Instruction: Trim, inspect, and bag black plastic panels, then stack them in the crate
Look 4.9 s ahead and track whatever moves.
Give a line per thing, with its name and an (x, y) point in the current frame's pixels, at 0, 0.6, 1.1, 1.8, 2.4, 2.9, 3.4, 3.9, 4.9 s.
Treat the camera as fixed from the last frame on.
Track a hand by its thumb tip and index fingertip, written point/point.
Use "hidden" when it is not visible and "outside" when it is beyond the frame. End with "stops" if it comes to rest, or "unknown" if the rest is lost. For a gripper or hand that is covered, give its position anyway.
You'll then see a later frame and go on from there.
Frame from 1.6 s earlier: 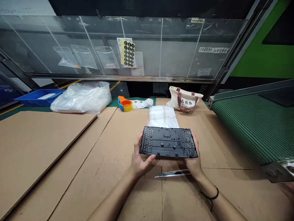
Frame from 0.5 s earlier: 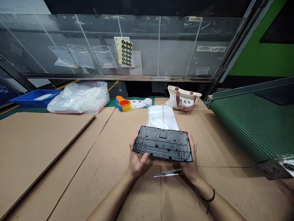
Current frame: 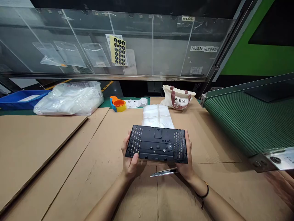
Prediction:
black perforated plastic panel: (157, 144) (158, 144) (157, 143) (157, 143) (160, 144) (161, 144) (161, 144) (155, 148) (192, 126)
left hand: (136, 152)/(128, 137) (138, 151)/(131, 135) (136, 150)/(129, 135) (137, 151)/(129, 136) (138, 161)/(127, 138) (140, 158)/(132, 137) unknown
right hand: (172, 150)/(188, 134) (173, 150)/(186, 134) (172, 150)/(186, 134) (172, 149)/(187, 132) (176, 146)/(187, 133) (177, 145)/(184, 132) (179, 145)/(180, 134) (175, 152)/(169, 148) (204, 140)/(199, 138)

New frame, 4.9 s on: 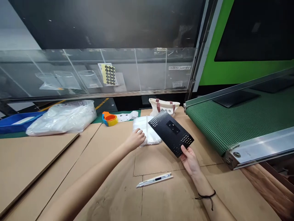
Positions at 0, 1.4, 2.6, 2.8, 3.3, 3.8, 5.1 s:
black perforated plastic panel: (171, 133) (162, 141) (167, 138) (160, 143) (161, 142) (160, 142) (158, 162)
clear plastic bag: (147, 130) (144, 132) (144, 132) (144, 132) (142, 132) (141, 132) (142, 137)
left hand: (141, 137)/(144, 142) (144, 136)/(142, 136) (145, 134)/(143, 136) (146, 133)/(143, 136) (135, 122)/(135, 124) (130, 120)/(131, 124) (147, 156)/(153, 146)
right hand: (180, 145)/(179, 144) (168, 154)/(166, 152) (172, 154)/(171, 152) (168, 157)/(166, 159) (168, 155)/(167, 157) (167, 156)/(166, 158) (157, 181)/(160, 177)

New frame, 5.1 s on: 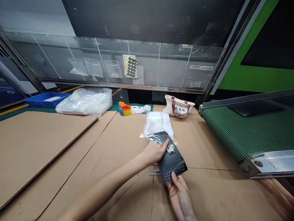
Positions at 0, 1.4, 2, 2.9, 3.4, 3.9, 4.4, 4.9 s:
black perforated plastic panel: (168, 156) (100, 153) stops
black perforated plastic panel: (255, 108) (255, 108) (255, 108) (255, 108) (250, 108) (261, 100) (150, 169) (140, 175)
white utility knife: (158, 173) (158, 173) (158, 173) (158, 173) (158, 173) (158, 173) (158, 162) (159, 151)
clear plastic bag: (157, 130) (99, 156) stops
left hand: (161, 148)/(167, 140) (87, 179)/(87, 180) (93, 180)/(100, 174) (151, 158)/(156, 158) (150, 157)/(153, 158) (149, 157)/(152, 157) (143, 146)/(147, 147) (142, 147)/(143, 153)
right hand: (173, 171)/(173, 169) (144, 198)/(133, 198) (167, 178)/(163, 171) (176, 166)/(173, 160) (241, 104)/(243, 106) (239, 101)/(240, 101) (162, 179)/(161, 167) (160, 149)/(156, 149)

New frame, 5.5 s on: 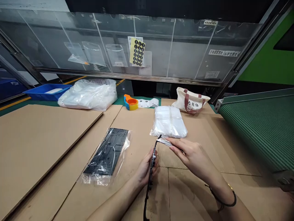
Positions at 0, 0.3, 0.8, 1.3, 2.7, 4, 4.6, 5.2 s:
black perforated plastic panel: (150, 175) (150, 176) (151, 176) (150, 176) (148, 177) (175, 148) (174, 152) (174, 149)
white utility knife: (168, 143) (166, 144) (167, 145) (166, 145) (165, 145) (174, 203) stops
left hand: (155, 146)/(156, 154) (154, 147)/(156, 155) (153, 148)/(157, 155) (155, 149)/(156, 156) (156, 150)/(156, 156) (145, 145)/(151, 146) (144, 150)/(158, 153) (144, 146)/(157, 146)
right hand: (172, 146)/(165, 140) (171, 147)/(165, 141) (170, 149)/(165, 143) (170, 149)/(164, 142) (168, 151)/(163, 144) (194, 146)/(189, 145) (202, 146)/(185, 146) (200, 144)/(186, 145)

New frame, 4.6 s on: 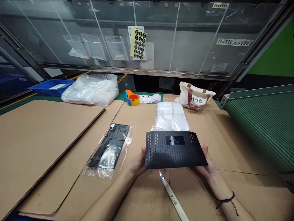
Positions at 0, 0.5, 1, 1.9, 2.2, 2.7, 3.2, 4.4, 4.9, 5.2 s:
black perforated plastic panel: (175, 149) (175, 146) (173, 145) (170, 148) (174, 143) (176, 143) (176, 143) (171, 141) (191, 125) (201, 126)
left hand: (144, 146)/(158, 149) (144, 142)/(158, 142) (148, 138)/(151, 142) unknown
right hand: (205, 143)/(187, 143) (202, 141)/(188, 142) (204, 143)/(188, 142) (190, 152)/(188, 145) (191, 149)/(205, 135) (191, 152)/(209, 136) (190, 151)/(205, 135) (190, 149)/(193, 137) (203, 138)/(199, 136) (214, 136)/(211, 134)

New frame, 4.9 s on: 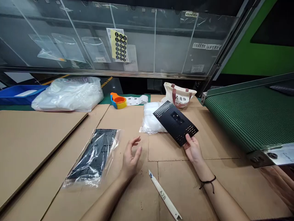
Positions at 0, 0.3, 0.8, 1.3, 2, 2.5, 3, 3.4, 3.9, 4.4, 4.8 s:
black perforated plastic panel: (175, 123) (184, 123) (186, 123) (179, 133) (179, 132) (169, 151) (177, 151) (177, 151) (174, 152) (172, 155) (168, 165)
clear plastic bag: (153, 118) (153, 118) (153, 118) (157, 118) (156, 118) (161, 119) (159, 119) (158, 120) (156, 123) (156, 130) (156, 134)
left hand: (139, 146)/(139, 138) (146, 140)/(151, 134) (153, 124)/(153, 127) (157, 121)/(155, 120) (153, 108)/(152, 109) (153, 116)/(151, 122) (147, 128)/(151, 127) (160, 134)/(156, 136) (156, 136)/(154, 137) (164, 146)/(160, 148) (159, 148)/(160, 146)
right hand: (186, 134)/(183, 132) (195, 130)/(193, 129) (195, 131)/(191, 128) (187, 147)/(183, 143) (186, 144)/(181, 141) (191, 151)/(185, 150) (188, 166)/(185, 166) (185, 169)/(182, 165) (182, 171)/(180, 163) (179, 175)/(178, 165) (178, 187)/(177, 179)

